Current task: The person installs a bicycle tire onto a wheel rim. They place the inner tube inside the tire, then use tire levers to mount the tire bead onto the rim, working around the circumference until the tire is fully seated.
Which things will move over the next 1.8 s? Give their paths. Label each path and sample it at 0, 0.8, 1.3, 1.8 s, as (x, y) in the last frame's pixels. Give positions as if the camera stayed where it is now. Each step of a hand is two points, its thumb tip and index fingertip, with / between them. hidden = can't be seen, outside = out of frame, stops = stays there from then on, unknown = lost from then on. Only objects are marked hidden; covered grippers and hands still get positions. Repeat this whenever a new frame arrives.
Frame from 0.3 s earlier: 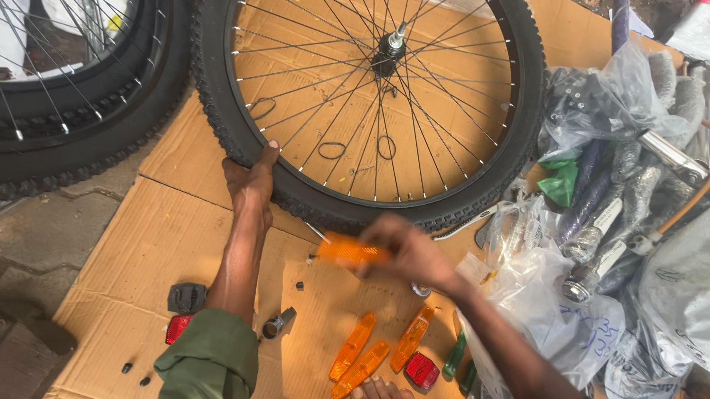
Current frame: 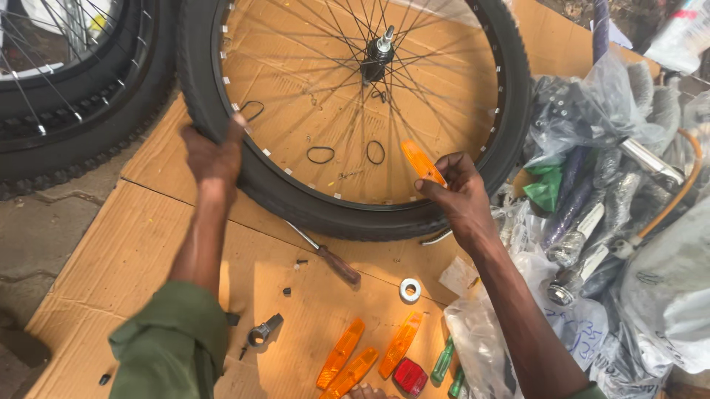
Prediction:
orange spoke reflector: (425, 167) (436, 140) (430, 131) (373, 132)
left hand: (240, 121)/(195, 127) (239, 154)/(205, 159) (385, 170)/(366, 147) (373, 145)/(377, 142)
right hand: (419, 185)/(435, 172) (448, 165)/(445, 148) (449, 148)/(449, 145) (402, 131)/(396, 128)

